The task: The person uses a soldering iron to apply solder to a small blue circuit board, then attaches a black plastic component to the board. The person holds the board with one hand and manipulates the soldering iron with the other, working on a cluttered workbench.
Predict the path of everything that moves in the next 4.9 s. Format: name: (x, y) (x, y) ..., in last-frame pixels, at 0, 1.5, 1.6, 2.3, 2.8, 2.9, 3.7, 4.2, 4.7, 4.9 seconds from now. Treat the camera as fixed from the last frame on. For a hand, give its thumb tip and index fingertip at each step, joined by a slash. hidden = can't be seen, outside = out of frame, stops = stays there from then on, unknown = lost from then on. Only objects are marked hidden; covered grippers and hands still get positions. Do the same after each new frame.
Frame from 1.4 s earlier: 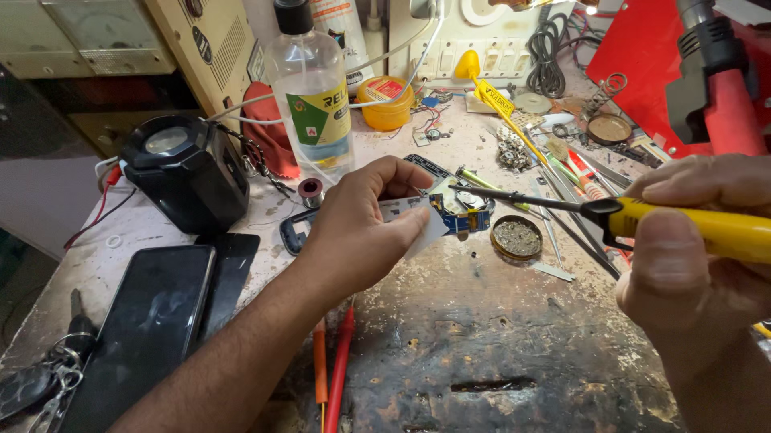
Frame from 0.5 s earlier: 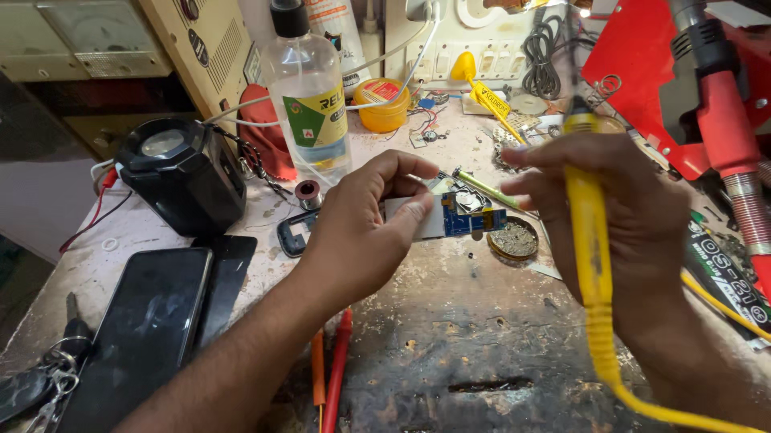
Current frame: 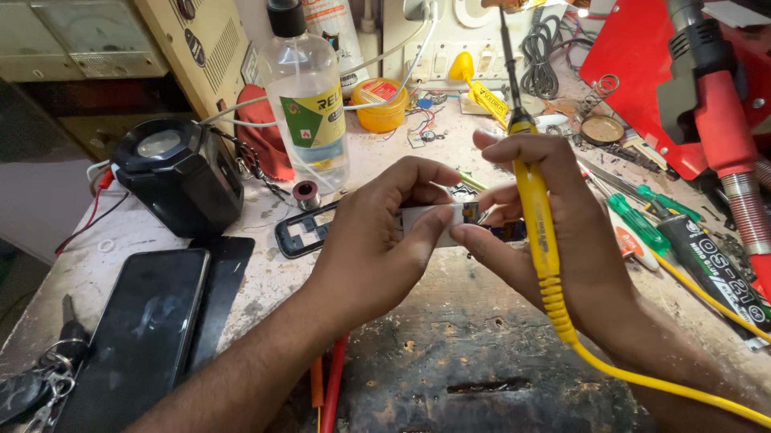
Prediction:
yellow soldering iron: (534, 198) (561, 199) (642, 176) (678, 138) (696, 146) (702, 144) (600, 185) (470, 199) (284, 192) (281, 198)
blue circuit board with white keypad sheet: (458, 224) (456, 223) (454, 220) (433, 220) (433, 241) (434, 241) (309, 74) (156, 7) outside outside
left hand: (444, 212)/(451, 183) (452, 219)/(459, 196) (444, 215)/(453, 194) (421, 213)/(427, 201) (427, 230)/(432, 221) (426, 235)/(431, 222) (284, 80)/(280, 45) (138, 23)/outside outside outside
right hand: (460, 236)/(494, 160) (492, 201)/(523, 140) (554, 148)/(596, 104) (661, 141)/(652, 127) (650, 133)/(650, 157) (650, 130)/(645, 159) (545, 171)/(548, 155) (423, 187)/(426, 146) (288, 201)/(251, 170) (286, 205)/(245, 171)

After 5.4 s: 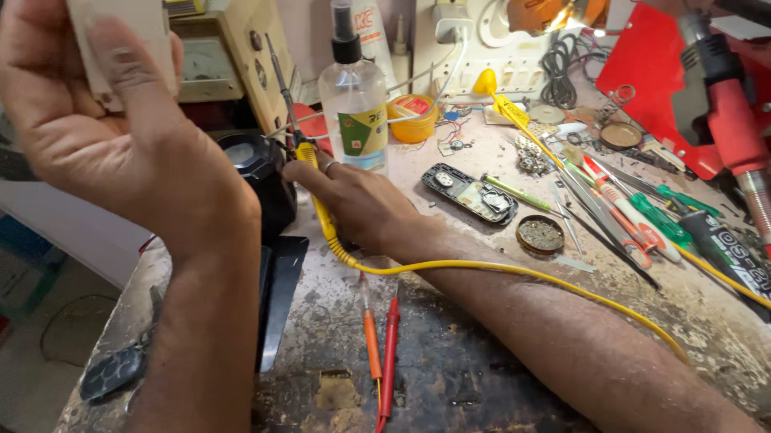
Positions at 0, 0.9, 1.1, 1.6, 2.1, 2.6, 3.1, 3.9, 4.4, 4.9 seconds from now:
yellow soldering iron: (318, 192) (475, 195) (616, 162) (722, 216) (709, 216) (705, 219) (726, 215) (672, 197) (654, 217) (647, 219)
blue circuit board with white keypad sheet: (127, 36) (330, 56) (418, 124) (467, 264) (460, 260) (460, 260) (462, 257) (457, 247) stops
left hand: (106, 42)/(82, 14) (310, 69)/(298, 43) (402, 123)/(407, 97) (464, 256)/(474, 245) (454, 253)/(459, 245) (456, 253)/(461, 248) (457, 250)/(463, 244) (452, 241)/(458, 236) stops
right hand: (330, 200)/(293, 174) (458, 212)/(436, 175) (597, 140)/(587, 109) (677, 212)/(693, 218) (655, 208)/(668, 216) (652, 209)/(666, 210) (677, 202)/(686, 220) (623, 186)/(637, 198) (607, 208)/(627, 208) (599, 211)/(618, 209)

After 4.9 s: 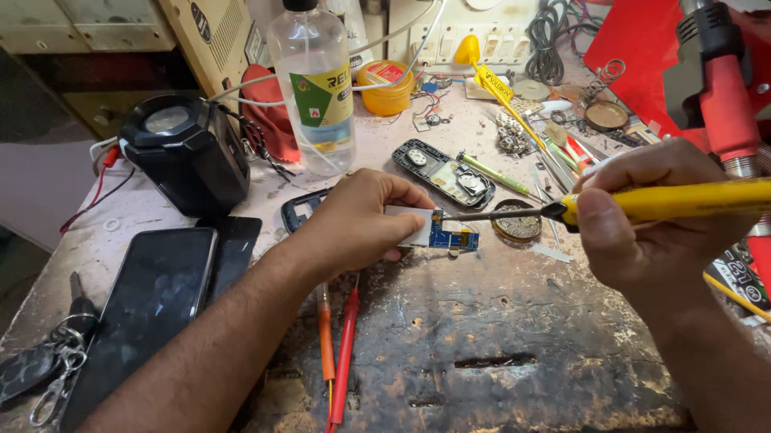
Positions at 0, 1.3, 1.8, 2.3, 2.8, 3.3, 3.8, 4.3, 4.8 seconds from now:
right hand: (588, 194)/(609, 193) (592, 183)/(612, 192) (586, 179)/(607, 186) stops

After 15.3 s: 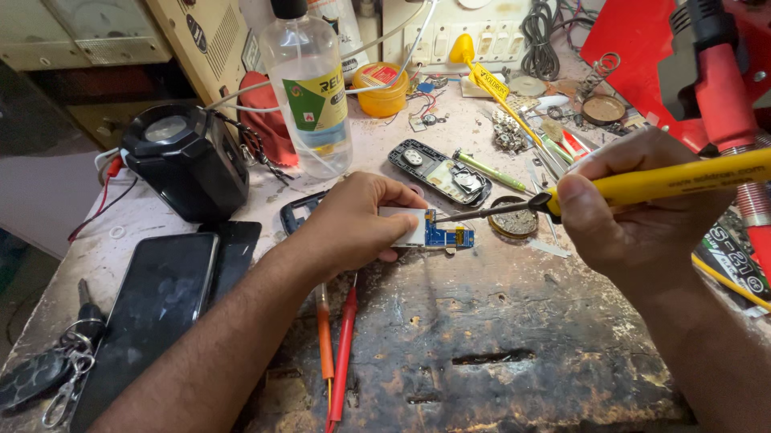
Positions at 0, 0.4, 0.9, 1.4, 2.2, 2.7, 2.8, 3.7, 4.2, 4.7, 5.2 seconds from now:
yellow soldering iron: (625, 189) (625, 190) (625, 190) (631, 188) (630, 187) (654, 168) (655, 171) (649, 162) (537, 190) (518, 197) (529, 189)
blue circuit board with white keypad sheet: (425, 230) (425, 228) (425, 228) (425, 230) (426, 229) (425, 230) (427, 230) (426, 231) (440, 210) (448, 217) (455, 219)
left hand: (415, 223)/(426, 216) (416, 224)/(425, 216) (416, 224)/(425, 216) (414, 223)/(425, 216) (414, 224)/(425, 217) (415, 226)/(427, 217) (418, 226)/(428, 216) (422, 227)/(429, 219) (437, 203)/(440, 194) (441, 215)/(448, 205) (457, 210)/(458, 206)
right hand: (570, 173)/(591, 175) (574, 174)/(593, 178) (571, 174)/(591, 180) (572, 169)/(593, 181) (572, 171)/(592, 175) (602, 148)/(620, 167) (601, 152)/(621, 173) (585, 145)/(611, 122) (467, 218)/(494, 155) (460, 214)/(478, 162) (465, 209)/(488, 153)

